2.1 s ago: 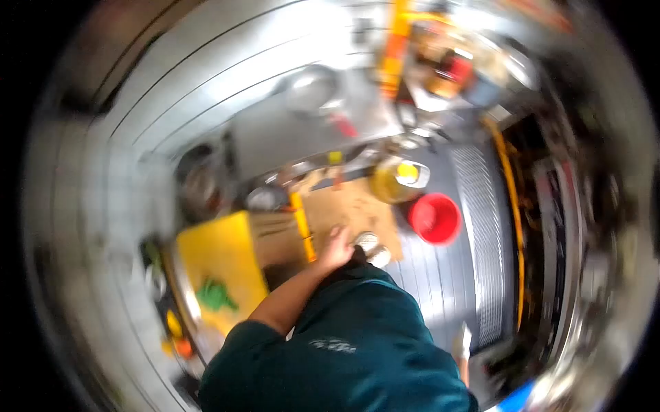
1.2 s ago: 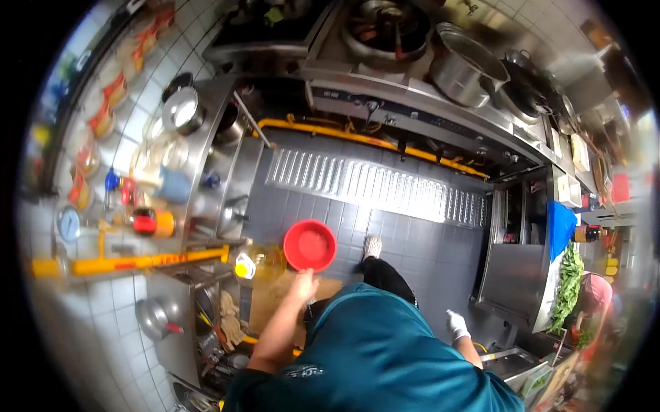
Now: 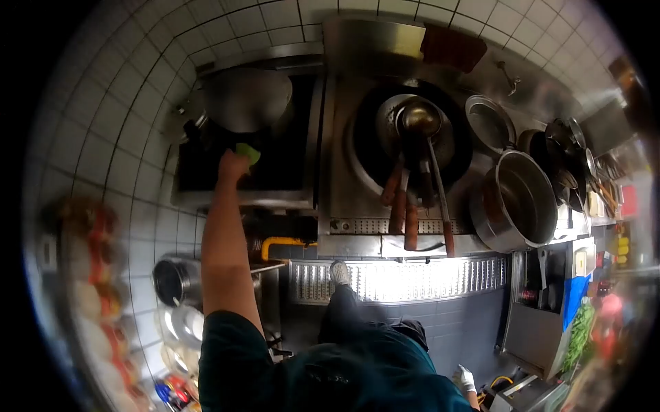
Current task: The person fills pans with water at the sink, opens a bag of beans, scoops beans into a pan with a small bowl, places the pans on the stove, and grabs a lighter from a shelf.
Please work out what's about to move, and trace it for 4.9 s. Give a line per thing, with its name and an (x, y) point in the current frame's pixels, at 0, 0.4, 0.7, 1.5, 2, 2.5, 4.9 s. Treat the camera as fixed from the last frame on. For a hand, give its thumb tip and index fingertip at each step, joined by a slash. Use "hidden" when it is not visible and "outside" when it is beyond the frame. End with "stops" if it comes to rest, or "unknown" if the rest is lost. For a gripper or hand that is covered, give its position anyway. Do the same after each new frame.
large pressure cooker with black handles: (249, 101) (257, 91) (267, 69) (278, 65) (274, 68) (274, 68) hidden
small lime-green rag: (247, 153) (257, 150) (289, 111) (321, 73) (317, 77) (317, 77) hidden
left hand: (248, 158)/(236, 153) (259, 143)/(259, 146) (289, 109)/(289, 112) (319, 66)/(325, 77) (209, 138)/(188, 132) (202, 146)/(201, 149) (504, 407)/(510, 410)

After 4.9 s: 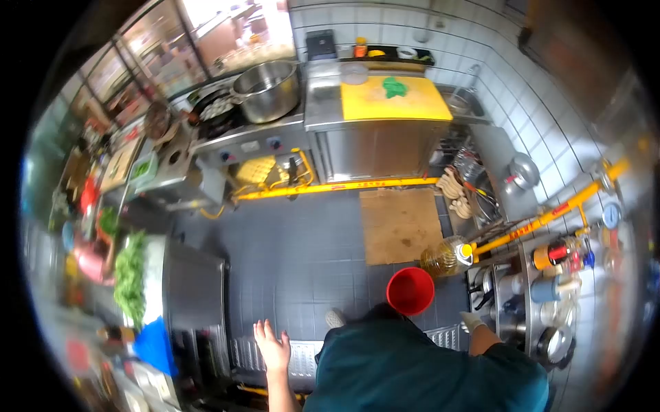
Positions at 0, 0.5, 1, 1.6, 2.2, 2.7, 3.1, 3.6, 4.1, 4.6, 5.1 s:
small steel saucepan with red handle: (523, 172) (523, 172) (523, 172) (520, 157) (465, 91) (466, 83) (469, 85) (470, 84) (471, 81) (472, 79) (468, 89)
large dark pan with red handle: (457, 105) (457, 105) (457, 105) (457, 105) (457, 105) (450, 103) (452, 105) (455, 101) (456, 93) (455, 89) (442, 83)
left hand: (283, 335)/(265, 322) (327, 247)/(323, 230) (346, 195)/(341, 186) (381, 114)/(380, 111) (429, 82)/(428, 81) (451, 109)/(448, 110) (454, 109)/(454, 113) (455, 105)/(456, 106) (456, 97)/(456, 99) (453, 91)/(452, 93) (440, 87)/(439, 88)
right hand: (460, 314)/(459, 317) (421, 312)/(419, 308) (505, 190)/(503, 193) (503, 151)/(503, 154) (462, 92)/(464, 95) (470, 85)/(471, 88) (473, 85)/(473, 89) (474, 85)/(474, 89) (476, 83)/(477, 87) (477, 81)/(478, 85) (472, 92)/(473, 95)

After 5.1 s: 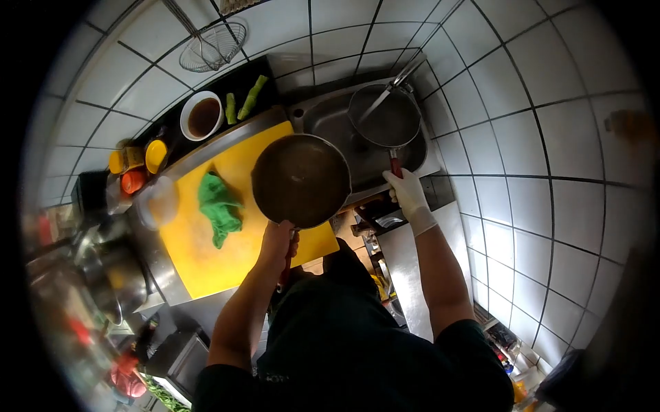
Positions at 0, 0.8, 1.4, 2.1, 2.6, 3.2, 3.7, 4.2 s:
small steel saucepan with red handle: (385, 117) (354, 133) stops
large dark pan with red handle: (301, 181) (261, 182) (265, 177) (269, 172) stops
crumpled green cloth: (220, 208) (220, 208) (220, 208) (192, 191) (198, 208) stops
left hand: (292, 221)/(292, 221) (262, 222)/(265, 226) (255, 216)/(260, 217) (199, 211)/(196, 202) (227, 313)/(223, 300) (235, 377)/(238, 375) (218, 363)/(220, 362) (220, 355)/(226, 354)
right hand: (386, 172)/(389, 179) (342, 176)/(345, 181) (345, 184)/(353, 174) (364, 318)/(382, 312) (322, 355)/(327, 350) (300, 378)/(306, 374) (277, 380)/(280, 377) (274, 389)/(270, 388)

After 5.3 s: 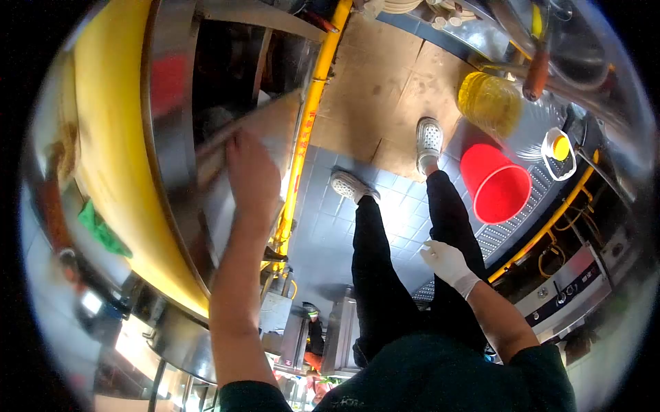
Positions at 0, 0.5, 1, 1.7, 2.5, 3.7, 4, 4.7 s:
steel sliding cabinet door: (251, 170) (248, 229) (257, 216) (257, 216) (257, 216) (257, 216) hidden hidden
clear plastic bag of green beans: hidden hidden hidden hidden hidden (311, 172) (322, 281) (125, 266)
left hand: (268, 161)/(254, 135) (282, 191)/(268, 175) (225, 105)/(213, 102) (233, 115)/(215, 113) (164, 76)/(149, 83) (295, 205)/(278, 200) (300, 328)/(281, 312) (109, 311)/(102, 305)
right hand: (423, 254)/(427, 247) (402, 216)/(405, 210) (370, 184)/(372, 178) (372, 170)/(372, 167) (378, 165)/(376, 164) (392, 199)/(393, 190) (463, 236)/(462, 221) outside/(127, 339)

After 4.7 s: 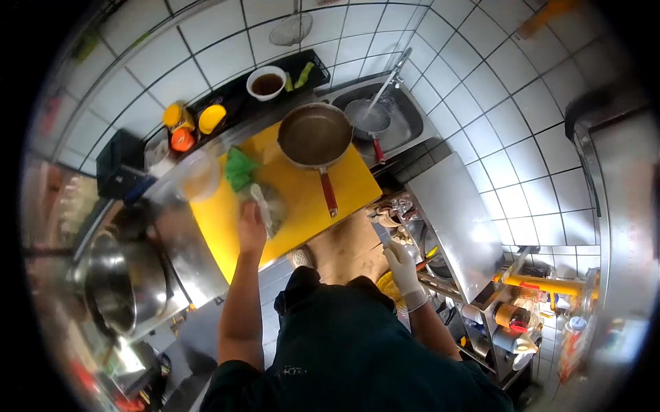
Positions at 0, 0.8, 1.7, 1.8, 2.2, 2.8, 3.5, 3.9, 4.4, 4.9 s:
clear plastic bag of green beans: (264, 209) (262, 210) (262, 210) (262, 210) (266, 205) (265, 212) (277, 224) stops
left hand: (256, 210)/(256, 203) (274, 231)/(253, 217) (275, 220)/(253, 212) (267, 214)/(251, 206) (262, 210)/(259, 199) (252, 217)/(253, 212) (254, 221)/(249, 215) (248, 219)/(251, 219) (248, 216)/(253, 216) (250, 216)/(256, 216)
right hand: (387, 251)/(388, 242) (398, 100)/(400, 103) (417, 76)/(409, 78) (411, 78)/(407, 80) (326, 154)/(321, 158) (264, 214)/(258, 208) (262, 213)/(257, 210) (255, 213)/(251, 207) (259, 214)/(258, 210) (262, 219)/(260, 213)

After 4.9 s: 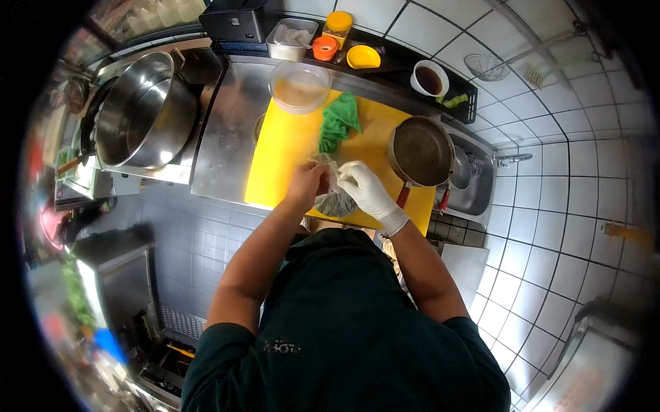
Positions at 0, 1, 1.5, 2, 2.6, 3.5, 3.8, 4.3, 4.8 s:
clear plastic bag of green beans: (334, 191) (337, 192) (337, 191) (334, 193) (334, 189) (330, 171) (333, 174) (355, 171) (361, 173)
left hand: (324, 166)/(328, 170) (336, 175)/(335, 171) (311, 162)/(318, 168) (329, 184)/(321, 153) (319, 171)/(313, 169) (285, 173)/(284, 170) (289, 175)/(285, 164) (311, 170)/(310, 160) (351, 97)/(347, 81)
right hand: (341, 182)/(344, 176) (349, 185)/(352, 177) (365, 189)/(363, 175) (340, 192)/(344, 159) (352, 180)/(350, 177) (383, 167)/(372, 153) (376, 186)/(372, 158) (391, 182)/(387, 158) (387, 217)/(382, 191)

